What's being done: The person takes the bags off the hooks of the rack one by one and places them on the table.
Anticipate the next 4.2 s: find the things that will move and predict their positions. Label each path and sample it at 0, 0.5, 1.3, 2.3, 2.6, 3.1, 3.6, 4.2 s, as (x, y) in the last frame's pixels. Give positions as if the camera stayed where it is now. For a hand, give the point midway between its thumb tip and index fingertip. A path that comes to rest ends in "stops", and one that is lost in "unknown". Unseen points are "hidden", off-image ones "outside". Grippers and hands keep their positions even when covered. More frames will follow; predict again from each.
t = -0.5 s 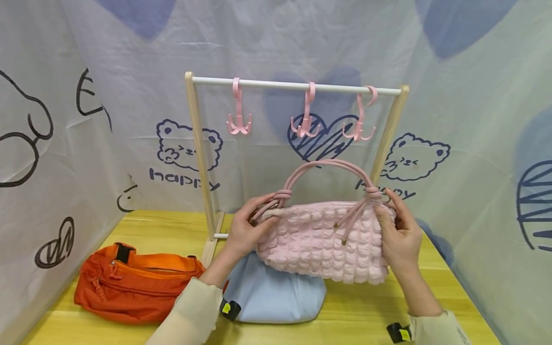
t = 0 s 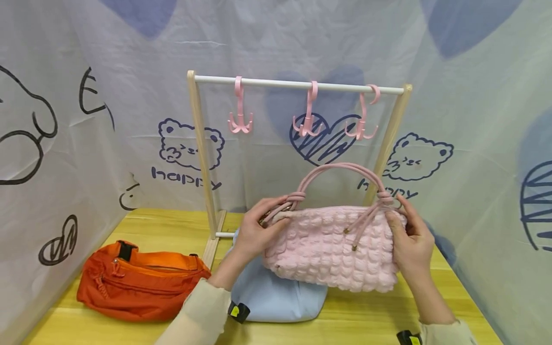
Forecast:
pink quilted handbag: (332, 246) (344, 255) (377, 269) (413, 294) (417, 296) (418, 299) (417, 302) (416, 303)
left hand: (285, 208) (300, 212) (330, 223) (365, 246) (364, 248) (362, 251) (358, 256) (357, 256)
right hand: (386, 203) (396, 208) (420, 216) (438, 234) (440, 238) (435, 242) (432, 248) (432, 257)

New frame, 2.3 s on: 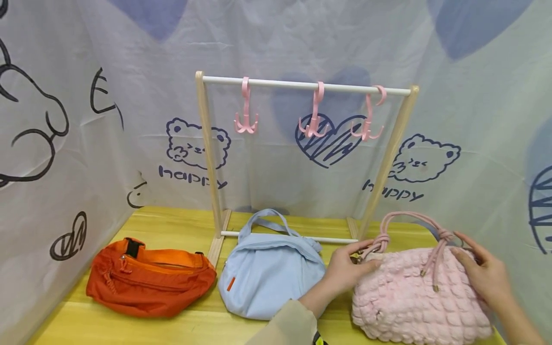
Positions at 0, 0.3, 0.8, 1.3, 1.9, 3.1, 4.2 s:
pink quilted handbag: (418, 295) (422, 297) (423, 300) (423, 304) stops
left hand: (370, 247) (369, 249) (366, 252) (363, 257) (362, 257) (345, 237) (247, 208)
right hand: (444, 236) (446, 240) (440, 245) (438, 250) (437, 260) (429, 242) (398, 219)

